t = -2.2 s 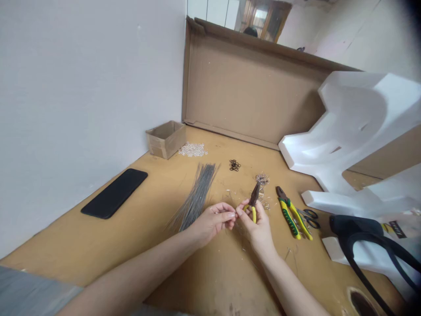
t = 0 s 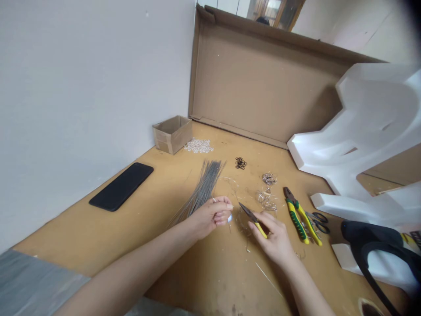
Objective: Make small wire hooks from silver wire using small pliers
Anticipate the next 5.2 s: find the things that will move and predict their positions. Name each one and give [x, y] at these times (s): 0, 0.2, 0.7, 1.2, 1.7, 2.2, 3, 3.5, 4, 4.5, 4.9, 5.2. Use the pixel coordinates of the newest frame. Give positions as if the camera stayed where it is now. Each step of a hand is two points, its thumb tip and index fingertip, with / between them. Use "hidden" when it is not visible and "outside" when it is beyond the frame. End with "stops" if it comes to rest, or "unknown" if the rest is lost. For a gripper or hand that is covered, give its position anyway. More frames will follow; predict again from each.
small yellow-handled pliers: [255, 220] [254, 221] [254, 221] [254, 220] [251, 220] [253, 220] [259, 238] [264, 246] [262, 243] [257, 248] [256, 244] [257, 243]
curved silver wire with small shiny disc: [235, 202] [235, 202] [235, 201] [235, 202] [234, 203] [235, 203] [236, 216] [234, 217] stops
left hand: [233, 207]/[227, 208] [234, 207]/[228, 208] [234, 207]/[227, 208] [233, 200]/[230, 204] [232, 201]/[230, 204] [232, 201]/[229, 203] [239, 211]/[233, 216] [242, 222]/[236, 223] [239, 217]/[233, 218] [239, 222]/[234, 222] stops
right hand: [251, 224]/[248, 217] [252, 225]/[248, 217] [251, 225]/[247, 217] [251, 223]/[248, 215] [249, 224]/[246, 215] [250, 224]/[248, 216] [256, 249]/[248, 246] [259, 254]/[255, 256] [259, 254]/[250, 248] [257, 261]/[245, 253] [258, 255]/[244, 249] [256, 253]/[244, 248]

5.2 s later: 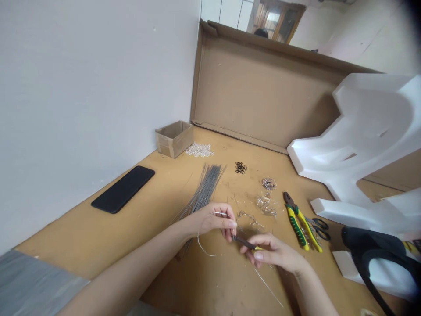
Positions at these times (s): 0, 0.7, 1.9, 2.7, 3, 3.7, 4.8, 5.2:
small yellow-handled pliers: [255, 248] [254, 247] [255, 228] stops
curved silver wire with small shiny disc: [231, 220] [230, 219] [219, 201] [234, 233] [242, 224] [246, 220] [245, 230] [245, 230]
left hand: [237, 225]/[233, 226] [237, 226]/[233, 226] [228, 205]/[224, 207] [245, 242]/[240, 241] [239, 219]/[243, 224] [238, 217]/[237, 221] [242, 228]/[243, 233] [241, 231]/[242, 239]
right hand: [254, 257]/[242, 252] [252, 258]/[241, 252] [255, 232]/[255, 224] [242, 245]/[238, 246] [248, 233]/[248, 236] [256, 221]/[261, 220] [249, 228]/[250, 233] [249, 227]/[253, 235]

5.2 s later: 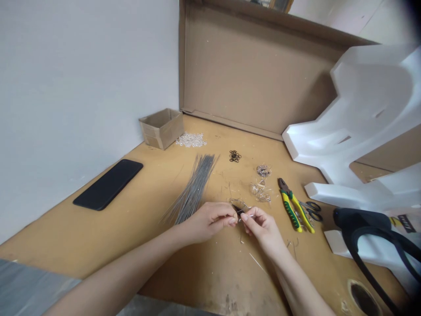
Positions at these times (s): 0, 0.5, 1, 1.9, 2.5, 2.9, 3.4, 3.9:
small yellow-handled pliers: [247, 218] [247, 218] [247, 218] [251, 219] [254, 212] [239, 215] stops
curved silver wire with small shiny disc: [239, 218] [244, 218] [240, 221] [222, 198] [219, 188] [216, 187] [220, 187] [222, 189]
left hand: [234, 219]/[236, 227] [233, 208]/[233, 214] [231, 205]/[227, 211] [222, 191]/[224, 198] [215, 185]/[218, 190] [213, 183]/[216, 187] [214, 184]/[218, 190] [217, 189]/[221, 193]
right hand: [242, 215]/[247, 222] [251, 214]/[257, 222] [250, 219]/[255, 224] [263, 231]/[256, 215] [252, 223]/[247, 217] [235, 220]/[232, 215] [236, 219]/[231, 216] [240, 220]/[237, 222]

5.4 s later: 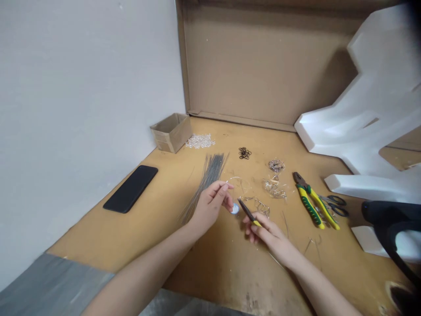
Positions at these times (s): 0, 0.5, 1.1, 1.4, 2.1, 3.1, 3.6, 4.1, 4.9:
curved silver wire with small shiny disc: [234, 183] [235, 187] [239, 196] [239, 196] [236, 185] [236, 191] [238, 190] stops
left hand: [229, 186]/[233, 190] [233, 193]/[238, 195] [238, 208]/[243, 204] [238, 207]/[243, 204] [231, 190]/[236, 192] [226, 191]/[232, 188] [229, 190]/[233, 185] [230, 195]/[236, 191] [234, 195]/[237, 189]

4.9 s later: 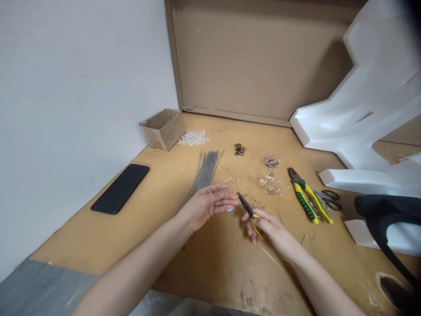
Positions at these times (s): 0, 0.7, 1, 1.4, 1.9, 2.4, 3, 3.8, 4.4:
left hand: [227, 193]/[230, 187] [227, 194]/[230, 188] [232, 194]/[233, 192] [234, 197]/[230, 202] [230, 200]/[227, 207] stops

